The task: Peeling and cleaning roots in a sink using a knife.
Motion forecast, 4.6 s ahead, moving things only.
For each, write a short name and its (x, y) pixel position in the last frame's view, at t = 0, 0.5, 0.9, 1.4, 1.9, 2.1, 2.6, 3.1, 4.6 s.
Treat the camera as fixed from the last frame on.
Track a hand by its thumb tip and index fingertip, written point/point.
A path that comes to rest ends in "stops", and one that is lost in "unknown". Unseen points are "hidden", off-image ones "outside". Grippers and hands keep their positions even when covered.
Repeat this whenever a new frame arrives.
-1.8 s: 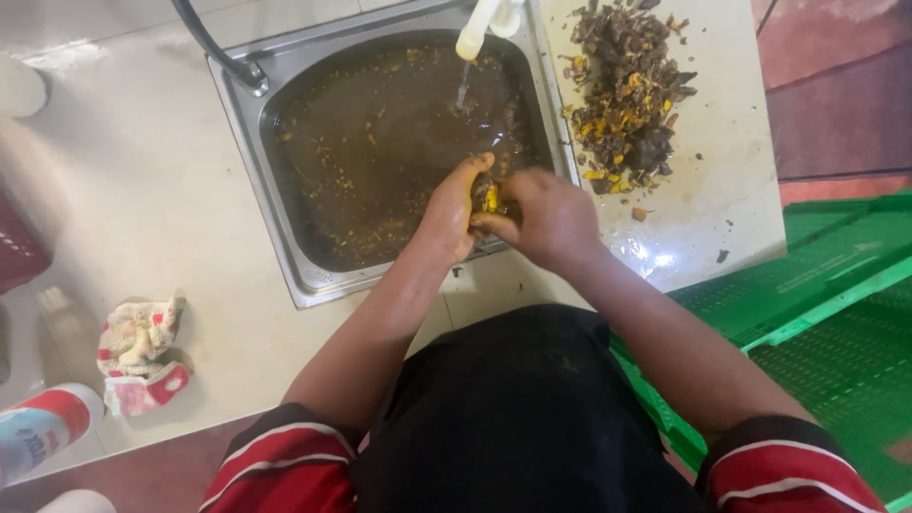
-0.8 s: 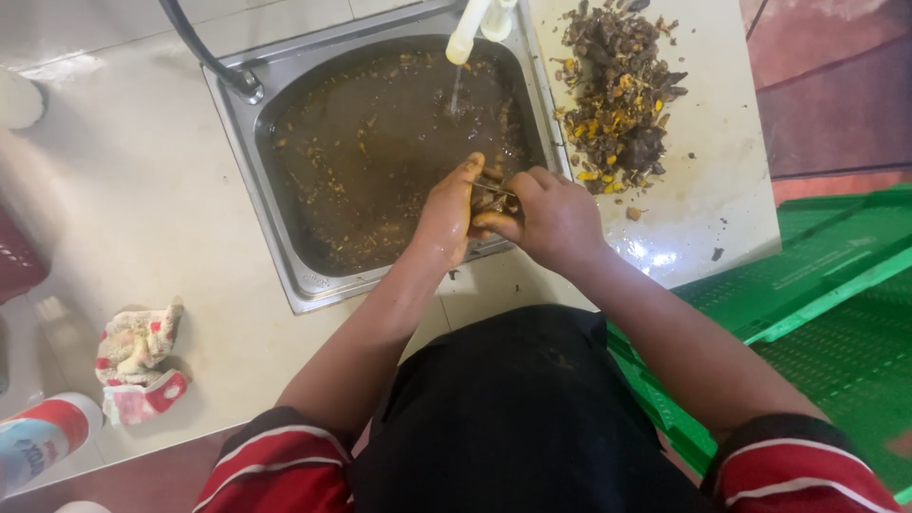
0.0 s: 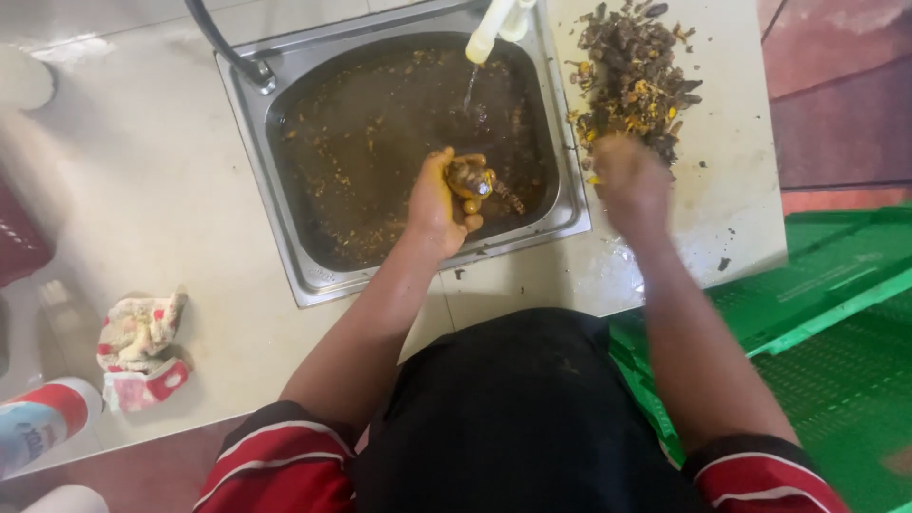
small dark knife: hidden hidden hidden (511, 188) (505, 215) (502, 221) (641, 159) (507, 165) (505, 205)
knobby turmeric root: (470, 178) (497, 194) (493, 195) (498, 202) (495, 200) (498, 198) (471, 101) (505, 140) (498, 184)
left hand: (450, 147)/(479, 159) (490, 151)/(498, 165) (487, 151)/(503, 176) (494, 159)/(509, 172) (496, 162)/(512, 193) (498, 154)/(521, 187) (455, 60)/(486, 75) (495, 106)/(508, 100) (496, 151)/(514, 169)
right hand: (607, 156)/(596, 175) (491, 230)/(529, 195) (488, 225)/(519, 212) (488, 229)/(530, 200) (491, 231)/(519, 215) (498, 229)/(519, 222) (642, 196)/(657, 144) (521, 190)/(532, 130) (517, 225)/(517, 193)

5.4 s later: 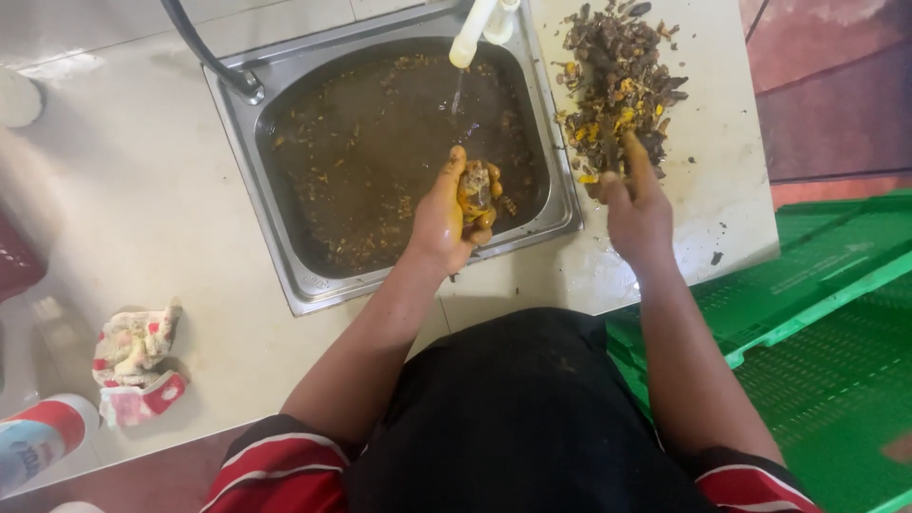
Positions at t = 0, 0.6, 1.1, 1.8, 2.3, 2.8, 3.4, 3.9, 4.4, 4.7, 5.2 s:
small dark knife: (616, 160) (488, 217) (490, 210) (600, 163) (530, 214) (487, 227) (491, 214) (629, 157) (488, 218) (488, 220) (506, 229)
knobby turmeric root: (476, 190) (484, 182) (485, 191) (486, 189) (489, 187) (484, 200) (484, 208) (480, 199) (485, 189) (483, 194) (486, 210)
left hand: (456, 148)/(494, 174) (477, 150)/(494, 160) (473, 174)/(484, 176) (459, 157)/(494, 165) (471, 153)/(486, 162) (475, 169)/(501, 184) (478, 184)/(505, 192) (468, 172)/(501, 173) (473, 156)/(493, 163) (474, 171)/(491, 178) (481, 181)/(500, 194)
right hand: (610, 179)/(626, 138) (502, 236)/(501, 191) (503, 230)/(504, 207) (602, 175)/(604, 128) (518, 238)/(523, 172) (501, 244)/(503, 201) (507, 233)/(505, 206) (629, 166)/(635, 120) (500, 240)/(508, 182) (503, 240)/(505, 197) (518, 246)/(510, 202)

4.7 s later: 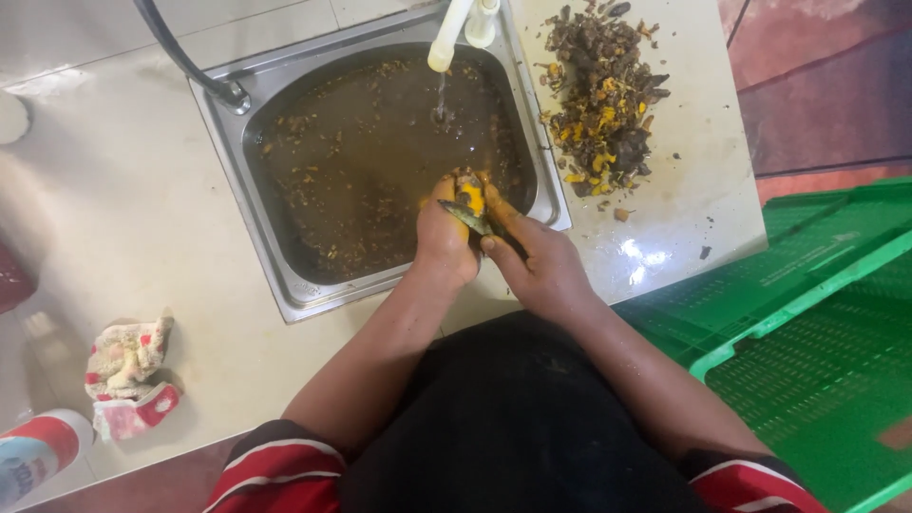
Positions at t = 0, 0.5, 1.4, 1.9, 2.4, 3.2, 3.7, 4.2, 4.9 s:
small dark knife: (475, 222) (492, 230) (532, 265) (608, 161) (477, 229) (507, 212) (594, 168) (495, 211) (615, 154)
knobby turmeric root: (470, 197) (473, 212) (489, 210) (467, 201) (472, 201) (481, 213) (482, 206) (483, 212) (474, 202)
left hand: (460, 174)/(477, 181) (467, 184)/(487, 196) (472, 184)/(495, 191) (449, 160)/(482, 178) (469, 166)/(484, 173) (471, 186)/(483, 197) (466, 174)/(485, 192) (476, 191)/(495, 193) (464, 177)/(487, 176)
right hand: (490, 242)/(490, 199) (504, 246)/(495, 203) (523, 222)/(508, 202) (597, 176)/(622, 130) (494, 249)/(491, 194) (519, 226)/(506, 186) (581, 190)/(600, 144) (509, 230)/(502, 187) (615, 171)/(622, 136)

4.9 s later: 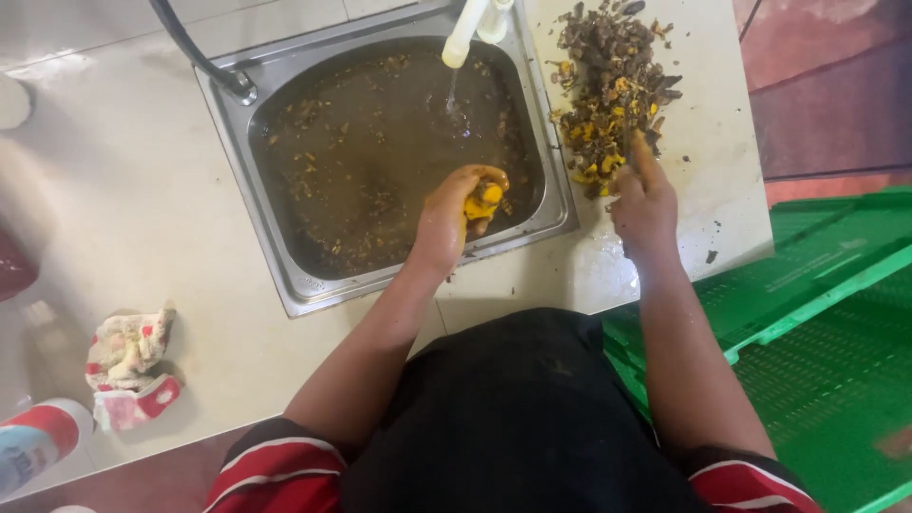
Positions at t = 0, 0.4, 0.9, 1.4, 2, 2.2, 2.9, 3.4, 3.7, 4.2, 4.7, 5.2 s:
small dark knife: (628, 154) (520, 205) (509, 215) (601, 156) (501, 221) (501, 220) (631, 153) (490, 215) (495, 218) (493, 217) (590, 193) (500, 214)
left hand: (474, 174)/(498, 173) (498, 201)/(505, 176) (488, 211)/(502, 191) (487, 223)/(491, 179) (493, 238)/(499, 188) (498, 238)/(500, 192) (463, 192)/(467, 188) (472, 177)/(501, 192) (478, 185)/(491, 196) (479, 186)/(494, 204) (472, 179)/(496, 181) (485, 181)/(508, 186)
right hand: (627, 172)/(636, 136) (535, 225)/(525, 177) (521, 235)/(513, 201) (604, 182)/(615, 164) (521, 245)/(515, 199) (520, 242)/(514, 209) (630, 177)/(638, 144) (508, 240)/(508, 187) (514, 242)/(506, 194) (508, 238)/(505, 200) (586, 195)/(603, 142) (522, 239)/(517, 182)

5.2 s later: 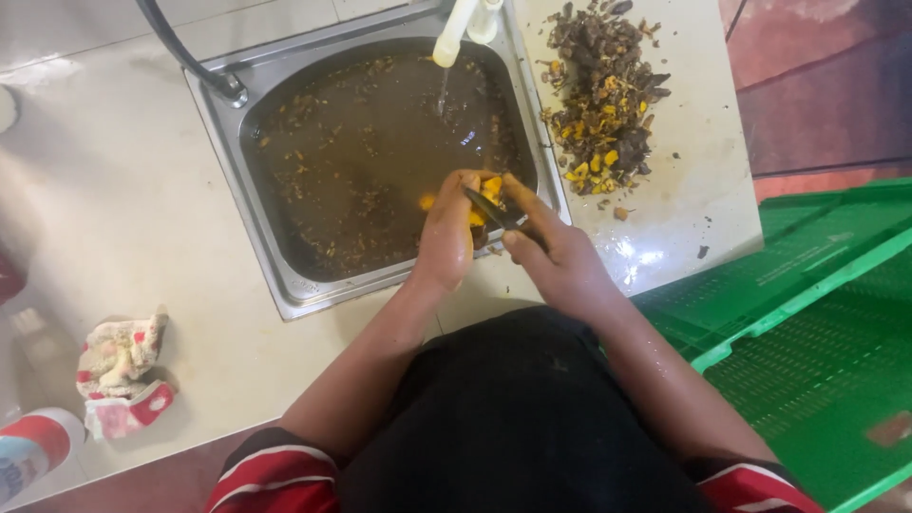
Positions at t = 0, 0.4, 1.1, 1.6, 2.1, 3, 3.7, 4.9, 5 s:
small dark knife: (493, 212) (492, 210) (617, 170) (481, 216) (490, 215) (500, 219) (637, 166) (583, 197) (614, 180)
knobby turmeric root: (484, 202) (484, 210) (473, 200) (486, 202) (481, 213) (487, 221) (486, 208) (467, 207) (443, 191)
left hand: (478, 179)/(500, 184) (479, 188)/(497, 193) (461, 170)/(483, 184) (476, 182)/(487, 185) (472, 189)/(481, 218) (496, 188)/(488, 213) (478, 173)/(501, 199) (461, 178)/(470, 205) (431, 167)/(440, 185)
right hand: (515, 236)/(509, 180) (508, 234)/(503, 193) (604, 195)/(629, 142) (497, 238)/(500, 184) (501, 238)/(502, 206) (511, 239)/(506, 195) (637, 176)/(645, 148) (586, 198)/(605, 150) (615, 186)/(627, 146)

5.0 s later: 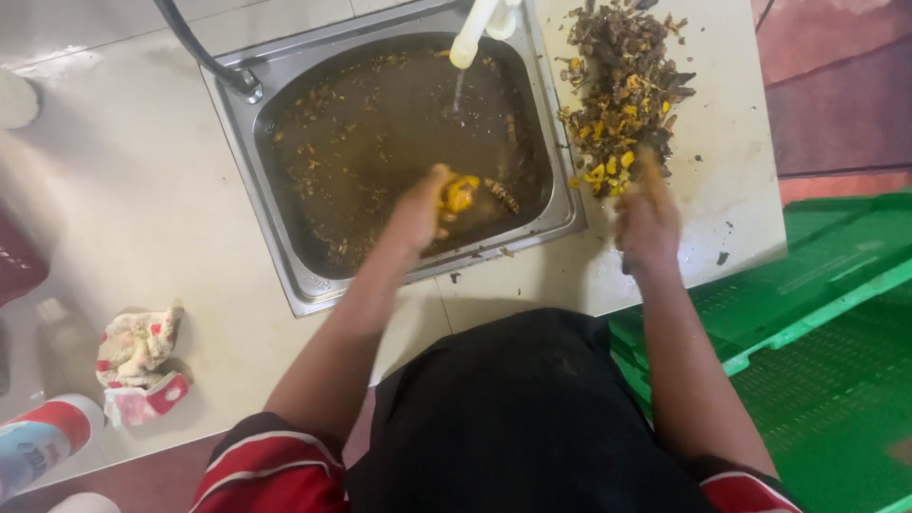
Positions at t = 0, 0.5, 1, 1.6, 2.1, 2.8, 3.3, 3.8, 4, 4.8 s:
small dark knife: (634, 185) (694, 203) (698, 201) (700, 198) (698, 194) (695, 196) (689, 173) (479, 224) (480, 226) (489, 227)
dark brown turmeric root: hidden hidden hidden hidden hidden hidden (440, 156) (484, 200) (486, 201) (489, 207)
left hand: (446, 167)/(454, 185) (373, 137)/(356, 140) (440, 119)/(430, 125) (483, 130)/(464, 139) (502, 164)/(481, 133) (502, 172)/(472, 172) (435, 133)/(455, 119) (467, 154)/(486, 154) (468, 159)/(491, 170) (472, 173)/(479, 163)
right hand: (634, 192)/(649, 150) (673, 204)/(698, 184) (669, 209)/(681, 188) (671, 210)/(677, 190) (668, 204)/(675, 186) (666, 207)/(670, 190) (661, 196)/(694, 162) (489, 246)/(498, 185) (491, 248)/(499, 186) (498, 246)/(502, 204)

